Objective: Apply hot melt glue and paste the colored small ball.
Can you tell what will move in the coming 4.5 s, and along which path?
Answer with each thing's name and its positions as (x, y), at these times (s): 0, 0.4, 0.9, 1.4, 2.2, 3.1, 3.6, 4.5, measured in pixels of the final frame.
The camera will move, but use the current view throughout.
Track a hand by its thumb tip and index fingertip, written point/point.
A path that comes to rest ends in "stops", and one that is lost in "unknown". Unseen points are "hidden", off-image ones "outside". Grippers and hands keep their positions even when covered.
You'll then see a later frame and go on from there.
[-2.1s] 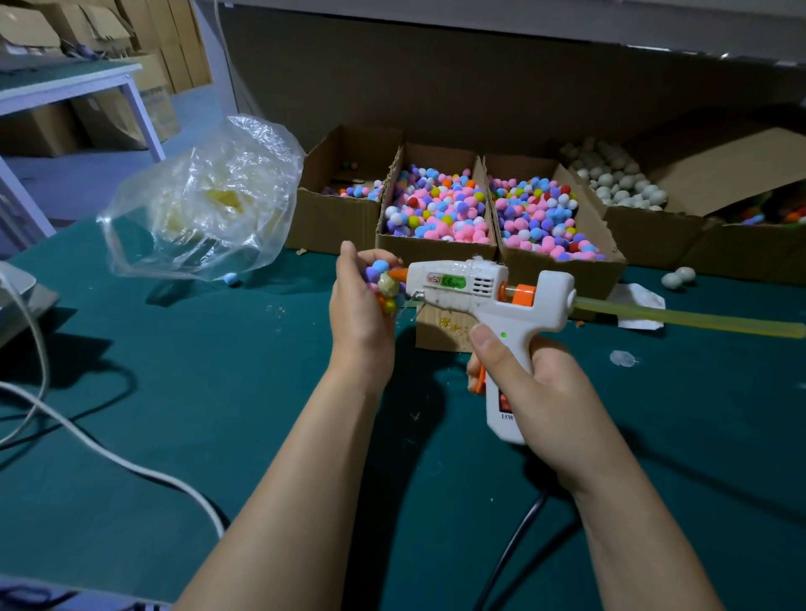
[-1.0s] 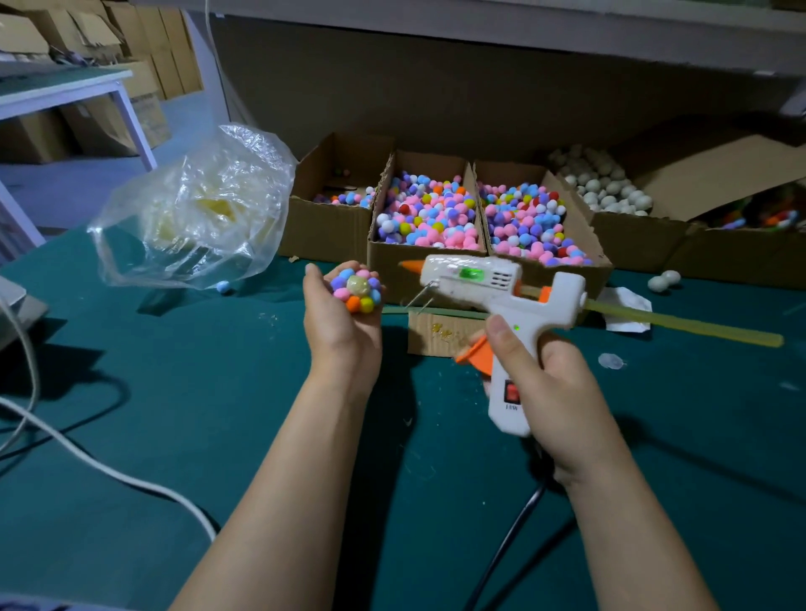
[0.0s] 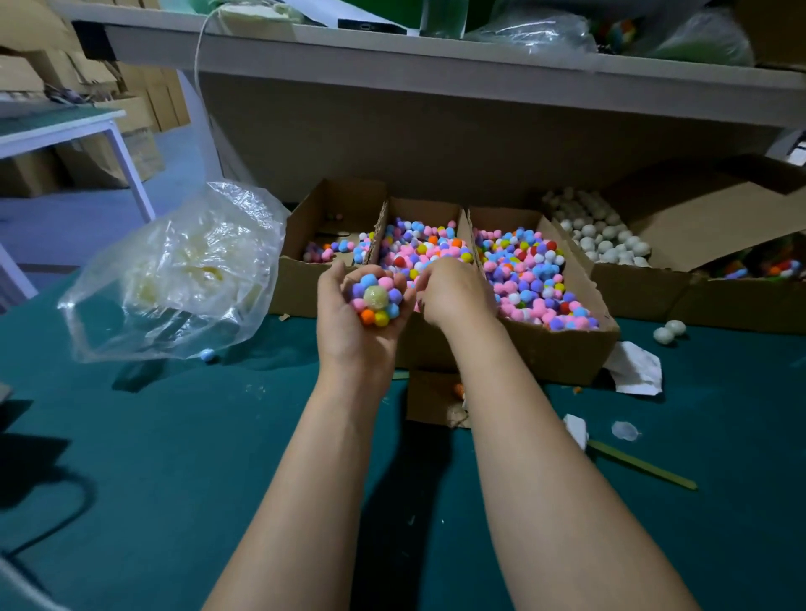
multicolored pompom cluster ball: (377, 300) (378, 310) (396, 359) (397, 367) (377, 370) (392, 370) (392, 369) (392, 378)
pink pompom: hidden (436, 262) (417, 360) (415, 369) (395, 364) (409, 368) (410, 368) (409, 377)
light blue pompom: hidden hidden hidden hidden hidden (415, 342) (411, 354) (404, 363)
left hand: (347, 257)/(381, 261) (357, 270)/(384, 274) (371, 322)/(401, 331) (388, 338)/(405, 339) (339, 333)/(375, 337) (364, 332)/(392, 340) (367, 331)/(395, 343) (376, 339)/(402, 347)
right hand: (426, 302)/(428, 285) (442, 256)/(435, 247) (416, 357)/(422, 356) (412, 369)/(410, 365) (407, 296)/(416, 280) (426, 331)/(426, 319) (412, 348)/(413, 341) (402, 381)/(400, 359)

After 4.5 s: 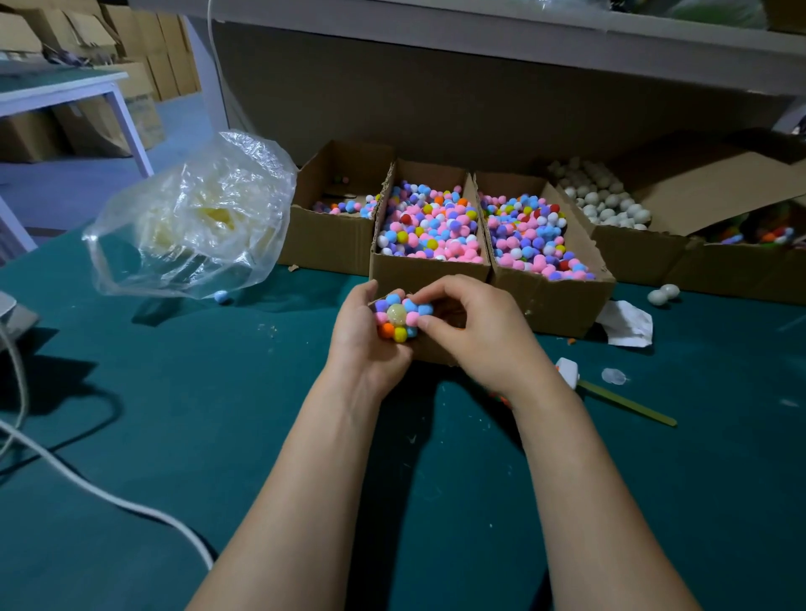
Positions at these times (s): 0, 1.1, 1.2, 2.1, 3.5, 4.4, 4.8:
multicolored pompom cluster ball: (398, 316) (377, 306) (375, 306) (386, 308) (395, 303) (400, 305) (392, 305)
pink pompom: (413, 319) (393, 303) (391, 302) (403, 304) (413, 297) (417, 303) (410, 302)
light blue pompom: (409, 305) (386, 291) (382, 290) (394, 292) (405, 285) (411, 289) (404, 289)
left hand: (383, 282)/(407, 289) (357, 278)/(383, 280) (355, 276)/(381, 280) (368, 276)/(392, 280) (383, 278)/(398, 270) (391, 287)/(399, 284) (389, 283)/(399, 276)
right hand: (408, 316)/(406, 296) (424, 217)/(422, 199) (468, 209)/(463, 192) (516, 252)/(520, 249) (407, 311)/(413, 299) stops

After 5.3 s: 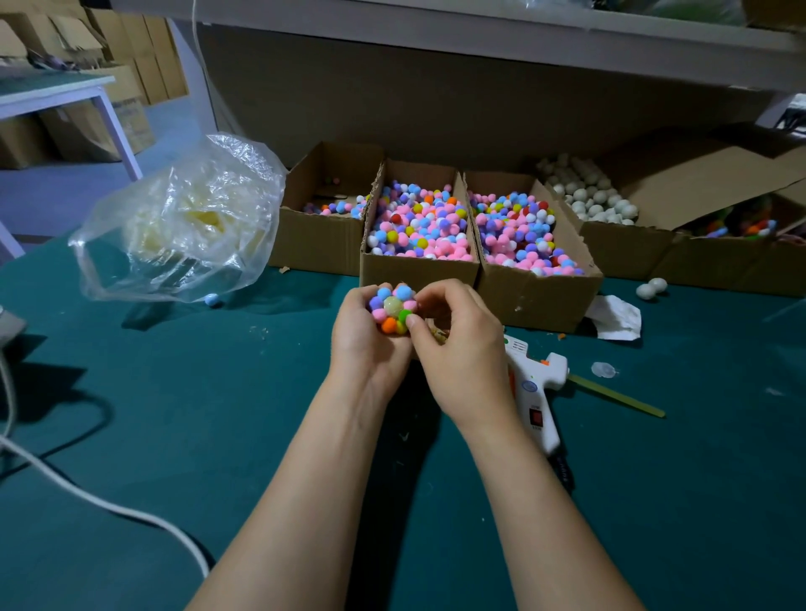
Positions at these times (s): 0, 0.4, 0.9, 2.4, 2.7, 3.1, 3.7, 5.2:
multicolored pompom cluster ball: (393, 307) (396, 310) (392, 319) (374, 307) (378, 306) (384, 307) (384, 304) (373, 299)
pink pompom: (409, 305) (413, 309) hidden (371, 288) (375, 289) (384, 288) (383, 285) (371, 280)
light blue pompom: (403, 292) (406, 295) (400, 311) (364, 297) (366, 296) (376, 296) (375, 291) (364, 289)
green pompom: (404, 316) (410, 320) (400, 330) (383, 293) (387, 292) (396, 292) (396, 289) (384, 281)
purple pompom: hidden hidden hidden hidden (410, 249) (402, 298) (396, 302) (388, 291)
yellow pompom: hidden hidden hidden hidden hidden (422, 305) (421, 312) (384, 300)
left hand: (387, 285)/(400, 280) (394, 285)/(409, 271) (392, 290)/(403, 292) (361, 285)/(383, 279) (365, 286)/(387, 274) (371, 287)/(395, 275) (374, 284)/(395, 270) (369, 283)/(390, 268)
right hand: (408, 315)/(410, 299) (414, 317)/(411, 279) (403, 321)/(398, 307) (415, 224)/(422, 216) (410, 249)/(413, 241) (397, 297)/(406, 292) (398, 299)/(396, 295) (384, 301)/(385, 292)

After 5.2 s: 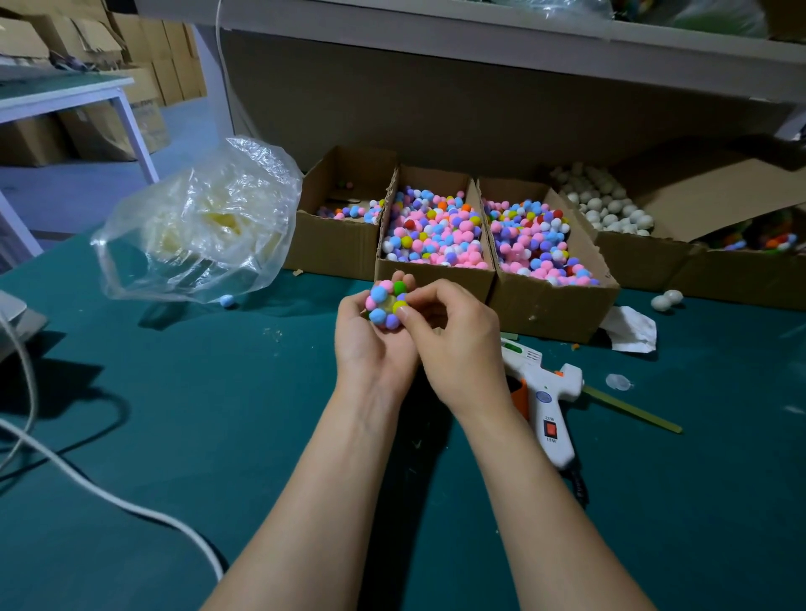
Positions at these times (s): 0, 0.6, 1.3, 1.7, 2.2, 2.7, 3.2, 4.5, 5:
multicolored pompom cluster ball: (388, 305) (410, 306) (410, 306) (409, 308) (405, 321) (402, 325) (404, 307) (416, 298) (412, 310)
light blue pompom: (379, 295) (405, 301) hidden hidden hidden hidden hidden hidden hidden
green pompom: (399, 287) (416, 286) (415, 286) (419, 289) (415, 290) (411, 290) (407, 291) (418, 278) (410, 290)
purple pompom: (403, 297) (424, 294) (424, 294) (424, 299) (420, 298) (417, 298) (414, 297) (428, 284) (419, 298)
yellow pompom: (399, 306) (428, 305) (423, 307) (418, 310) (409, 326) (404, 329) (412, 308) (431, 295) (417, 308)
left hand: (384, 289)/(406, 275) (394, 265)/(426, 272) (413, 276)/(432, 269) (414, 278)/(418, 258) (410, 294)/(418, 277) (409, 299)/(419, 284) (402, 277)/(414, 275) (389, 264)/(432, 264) (394, 270)/(421, 282)
right hand: (400, 307)/(401, 298) (429, 301)/(425, 282) (419, 305)/(419, 273) (430, 292)/(418, 276) (412, 311)/(411, 307) (414, 316)/(412, 312) (408, 311)/(416, 298) (432, 289)/(429, 277) (417, 306)/(415, 293)

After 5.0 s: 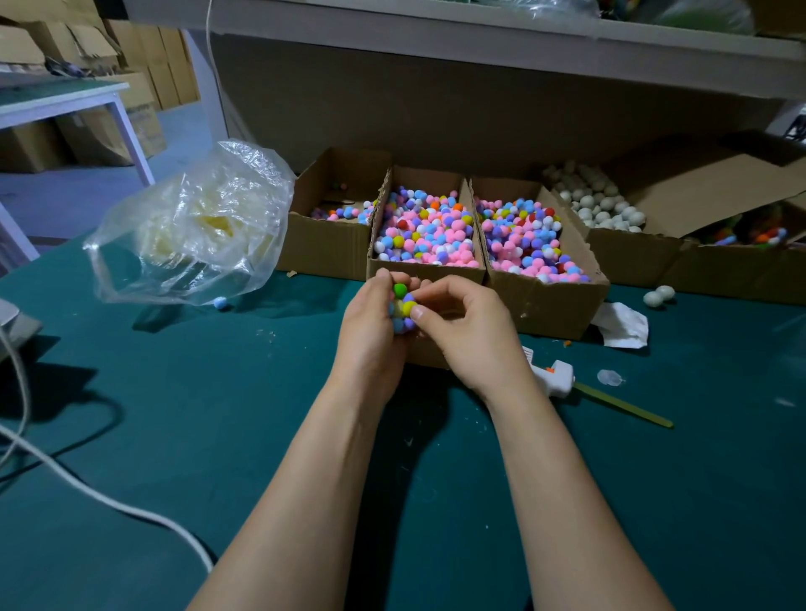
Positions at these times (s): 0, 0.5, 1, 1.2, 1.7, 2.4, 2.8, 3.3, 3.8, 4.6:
multicolored pompom cluster ball: (403, 309) (404, 309) (404, 313) (399, 314) (395, 310) (389, 309) (418, 294) (385, 121) (397, 180) (393, 301)
green pompom: (401, 290) (402, 290) (402, 295) (396, 298) (395, 290) (388, 294) (411, 276) (368, 104) (383, 169) (382, 291)
purple pompom: (409, 297) (413, 295) (411, 298) (406, 296) (405, 295) hidden hidden hidden (394, 163) (391, 283)
yellow pompom: (408, 307) (414, 305) (413, 307) (408, 308) (406, 305) (393, 308) (431, 283) (390, 99) (403, 167) (402, 286)
left hand: (384, 269)/(411, 281) (390, 270)/(419, 282) (401, 275)/(419, 284) (404, 284)/(415, 283) (382, 268)/(405, 275) (361, 269)/(393, 283) (414, 276)/(433, 275) (376, 102)/(394, 104) (383, 156)/(405, 149) (389, 277)/(402, 266)
right hand: (408, 305)/(405, 292) (416, 300)/(412, 285) (411, 303)/(408, 292) (409, 302)/(404, 290) (407, 302)/(403, 292) (392, 305)/(393, 299) (441, 275)/(441, 257) (442, 213)/(441, 210) (433, 194)/(431, 189) (412, 295)/(410, 291)

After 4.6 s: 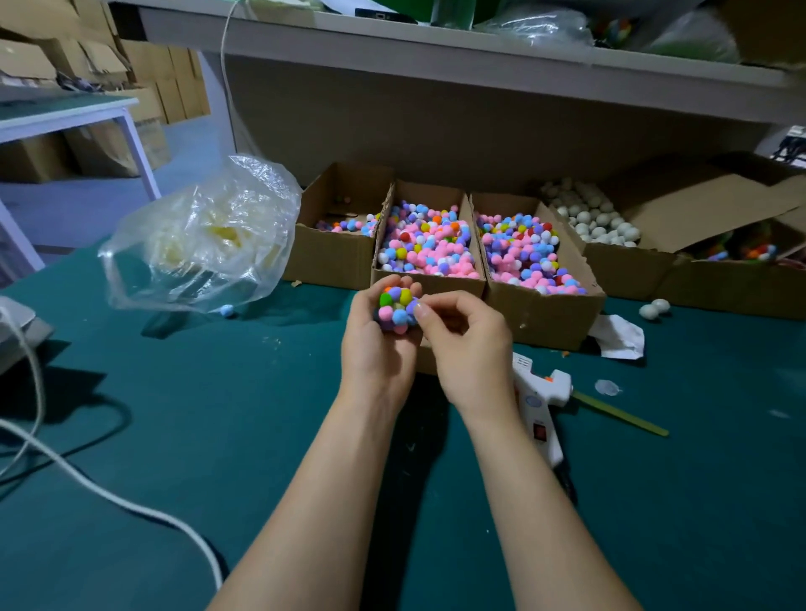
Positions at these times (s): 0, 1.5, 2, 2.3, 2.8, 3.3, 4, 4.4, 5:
multicolored pompom cluster ball: (397, 310) (337, 200) (348, 157) (354, 167) (363, 184) (362, 187) (369, 197) (378, 209) (361, 261)
green pompom: (385, 300) (319, 194) (333, 149) (340, 160) (350, 175) (349, 179) (356, 188) (366, 200) (345, 253)
purple pompom: (394, 292) (327, 184) (339, 141) (347, 154) (357, 169) (356, 173) (364, 182) (375, 195) (355, 245)
yellow pompom: (405, 296) (341, 187) (352, 144) (358, 156) (368, 172) (367, 176) (374, 186) (385, 199) (367, 247)
yellow pompom: hidden hidden hidden hidden hidden hidden hidden (418, 222) (470, 241)
left hand: (393, 286)/(406, 276) (319, 180)/(336, 170) (337, 141)/(349, 131) (345, 151)/(356, 144) (353, 164)/(364, 163) (352, 169)/(362, 166) (361, 177)/(372, 177) (366, 184)/(385, 184) (347, 231)/(370, 226)
right hand: (415, 304)/(414, 301) (439, 243)/(435, 241) (434, 230)/(410, 236) (412, 250)/(402, 259) (440, 221)/(422, 225) (416, 252)/(404, 254) (407, 267)/(410, 265) (414, 225)/(412, 217) (466, 240)/(467, 226)

